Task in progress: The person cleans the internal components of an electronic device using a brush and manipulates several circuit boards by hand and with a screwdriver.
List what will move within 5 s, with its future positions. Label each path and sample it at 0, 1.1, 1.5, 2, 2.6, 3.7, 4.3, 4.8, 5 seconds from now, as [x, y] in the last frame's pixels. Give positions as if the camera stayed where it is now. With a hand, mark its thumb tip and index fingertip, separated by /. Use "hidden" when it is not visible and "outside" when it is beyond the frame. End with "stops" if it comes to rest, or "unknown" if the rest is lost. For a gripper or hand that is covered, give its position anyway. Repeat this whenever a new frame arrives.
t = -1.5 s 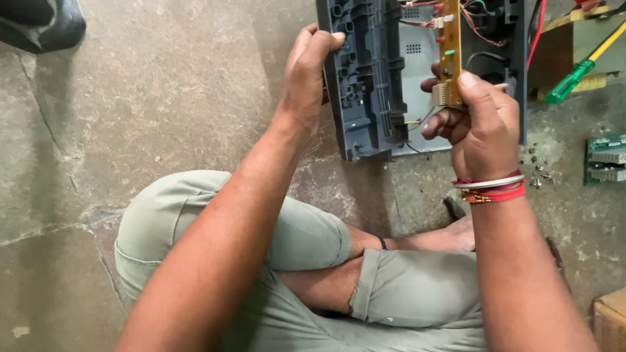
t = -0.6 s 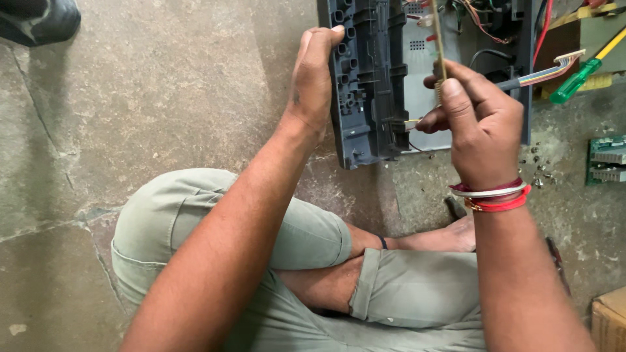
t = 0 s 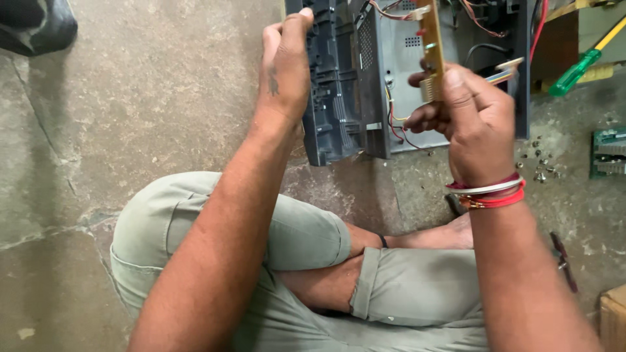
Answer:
dark grey plastic front panel: [331, 73] [345, 76] [345, 77] [345, 77] [348, 74] [345, 74] [337, 77] stops
long narrow green circuit board: [433, 39] [364, 46] [356, 60] [370, 56] [390, 42] [398, 49] [393, 49] [395, 52] [403, 52]
multicoloured ribbon cable with grey sleeve: [492, 78] [444, 107] [442, 116] [462, 110] [478, 90] [483, 88] [486, 103] [484, 107] [496, 97]
left hand: [302, 17]/[301, 27] [329, 39]/[330, 37] [329, 39]/[331, 37] [330, 39]/[335, 29] [338, 35]/[336, 22] [344, 32]/[344, 20] [338, 39]/[335, 21] stops
right hand: [454, 74]/[424, 66] [373, 116]/[380, 76] [353, 134]/[364, 86] [370, 128]/[379, 82] [417, 101]/[409, 71] [415, 105]/[411, 73] [411, 103]/[407, 71] [408, 109]/[405, 74] [422, 105]/[416, 73]

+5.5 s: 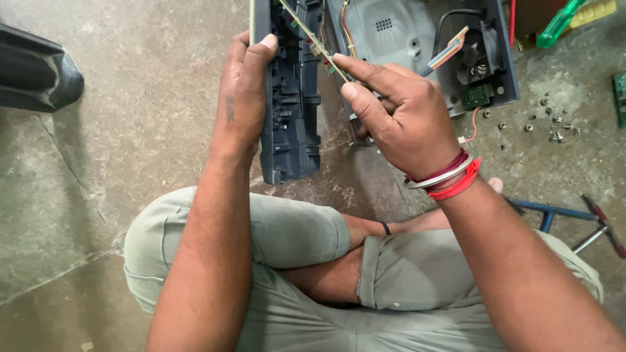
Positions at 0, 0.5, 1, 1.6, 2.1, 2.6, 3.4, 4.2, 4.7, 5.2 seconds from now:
dark grey plastic front panel: [290, 80] [288, 81] [290, 81] [297, 86] [299, 86] [298, 87] [295, 80] [299, 85] [298, 90] [301, 90]
long narrow green circuit board: [317, 44] [318, 42] [312, 44] [303, 59] [301, 71] [291, 91] [288, 96] [292, 108] [292, 111] [290, 99]
multicoloured ribbon cable with grey sleeve: [432, 66] [420, 70] [419, 74] [410, 95] [410, 97] [401, 104] [415, 147] [415, 147] [415, 147] [412, 123]
left hand: [266, 43]/[275, 30] [263, 43]/[268, 29] [267, 45]/[271, 31] [275, 53]/[275, 38] [270, 60]/[280, 57] [261, 47]/[275, 55] [261, 43]/[271, 46] [265, 52]/[275, 47] [268, 51]/[276, 43] [254, 41]/[271, 48]
right hand: [348, 93]/[339, 63] [355, 80]/[340, 59] [346, 93]/[334, 66] [318, 120]/[319, 81] [311, 136]/[311, 93] [299, 153]/[298, 109] [321, 82]/[329, 54] [287, 50]/[340, 3] [285, 48]/[336, 6] [294, 67]/[331, 12]

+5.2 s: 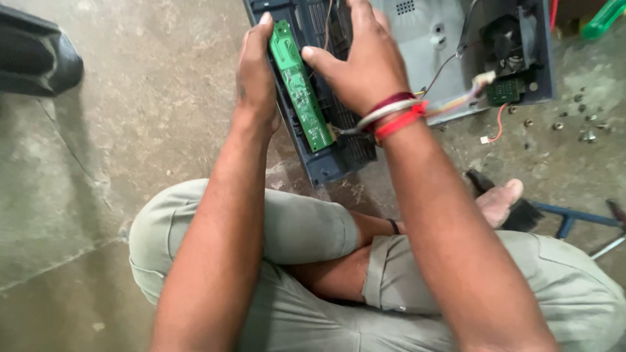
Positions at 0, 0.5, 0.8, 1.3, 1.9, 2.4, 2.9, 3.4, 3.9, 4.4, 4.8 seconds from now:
long narrow green circuit board: [300, 86] [293, 82] [288, 83] [294, 84] [292, 82] [291, 85] [297, 87] [295, 88] [295, 87] [292, 86] [294, 82]
multicoloured ribbon cable with grey sleeve: [435, 111] [402, 142] [409, 138] [424, 141] [422, 134] [439, 134] [452, 142] stops
left hand: [263, 22]/[280, 30] [253, 6]/[280, 28] [251, 15]/[283, 27] [285, 49]/[285, 35] [287, 50]/[289, 29] [299, 74]/[283, 25] [301, 90]/[280, 30] [302, 89]/[278, 31] [305, 91]/[284, 39] [304, 91]/[285, 37] [303, 81]/[289, 37]
right hand: [306, 51]/outside [314, 174]/[308, 132] [317, 147]/[312, 131] [322, 138]/[321, 132] [310, 94]/[370, 18] [309, 96]/[365, 32] [315, 101]/[367, 31] [317, 113]/[368, 26] [316, 110]/[367, 24] [320, 118]/[370, 25] [320, 132]/[369, 23]

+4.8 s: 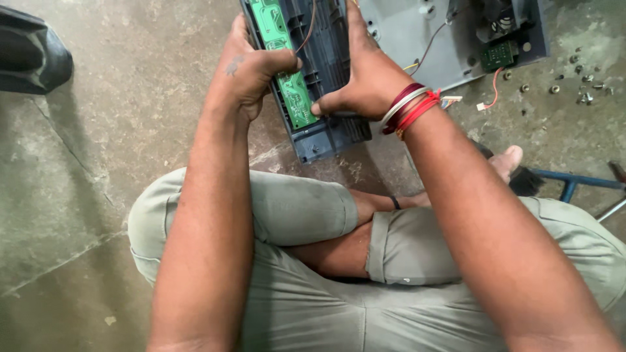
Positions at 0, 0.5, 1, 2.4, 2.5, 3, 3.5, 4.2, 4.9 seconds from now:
dark grey plastic front panel: [308, 57] [310, 53] [320, 48] [306, 49] [305, 49] [305, 49] [307, 53] [309, 52] [315, 51]
long narrow green circuit board: [284, 63] [286, 58] [298, 56] [285, 56] [285, 55] [286, 55] [288, 58] [288, 55] [293, 53]
left hand: [293, 61]/[274, 16] [296, 59]/[297, 47] [309, 87]/[301, 60] [301, 84]/[294, 58] [302, 84]/[293, 59] [306, 85]/[302, 60] [307, 86]/[304, 62] [297, 81]/[294, 62] [302, 81]/[301, 63]
right hand: [316, 112]/outside [318, 103]/outside [326, 86]/outside [314, 101]/outside [315, 100]/outside [315, 86]/outside [314, 84]/outside [323, 85]/outside [318, 91]/outside

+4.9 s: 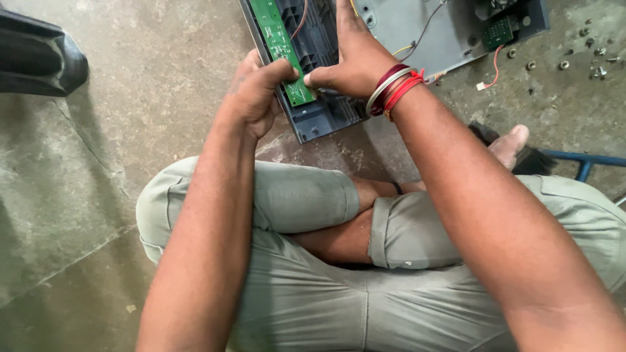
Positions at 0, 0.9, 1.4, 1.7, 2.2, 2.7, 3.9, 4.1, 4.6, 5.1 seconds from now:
dark grey plastic front panel: [303, 41] [299, 47] [302, 47] [301, 46] [309, 45] [307, 43] [294, 43] [291, 44] [292, 41] [292, 39]
long narrow green circuit board: [282, 44] [280, 52] [282, 52] [284, 50] [291, 46] [289, 46] [276, 53] [277, 53] [273, 51] [268, 49]
multicoloured ribbon cable with grey sleeve: [430, 78] [430, 78] [430, 78] [430, 78] [430, 78] [430, 78] [430, 78] [430, 78] [430, 78] [318, 101]
left hand: [291, 71]/[290, 53] [300, 75]/[302, 62] [302, 76]/[305, 61] [302, 74]/[300, 53] [294, 70]/[297, 49] [298, 78]/[297, 47] [269, 32]/[278, 36] [262, 20]/[273, 30] [254, 13]/[269, 25] [251, 4]/[269, 16]
right hand: [310, 81]/outside [309, 83]/outside [311, 77]/outside [312, 79]/outside [307, 92]/outside [307, 99]/outside [303, 83]/outside [303, 87]/outside [314, 83]/outside [352, 107]/[380, 86]

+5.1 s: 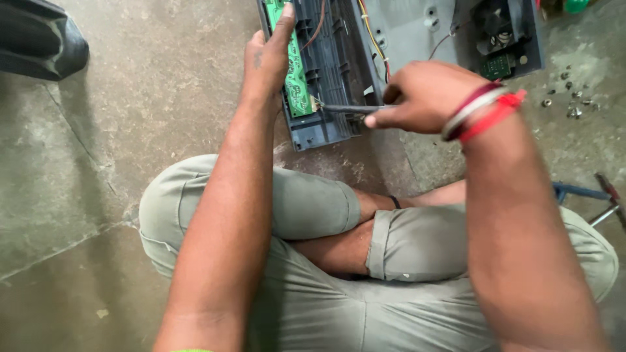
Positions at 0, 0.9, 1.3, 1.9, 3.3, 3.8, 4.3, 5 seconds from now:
dark grey plastic front panel: [317, 51] [297, 46] [281, 50] [261, 19] [286, 62] [295, 57] [301, 48] [304, 40]
long narrow green circuit board: [292, 57] [285, 56] [274, 53] hidden [283, 65] hidden hidden [315, 66]
multicoloured ribbon cable with grey sleeve: [372, 110] [359, 101] [336, 120] [316, 90] [368, 93] [373, 92] [382, 87] [368, 95]
left hand: [287, 12]/[297, 26] [280, 20]/[275, 26] [278, 16]/[255, 8] [269, 7]/[247, 15] [282, 33]/[268, 27] [293, 30]/[260, 14] [312, 29]/[286, 32] [304, 19]/[303, 16]
right hand: [371, 123]/[396, 108] [398, 103]/[398, 86] [385, 121]/[384, 109] [361, 89]/[357, 78] [403, 89]/[404, 81] [415, 84]/[418, 75] [425, 75]/[417, 67] [375, 37]/[359, 9]

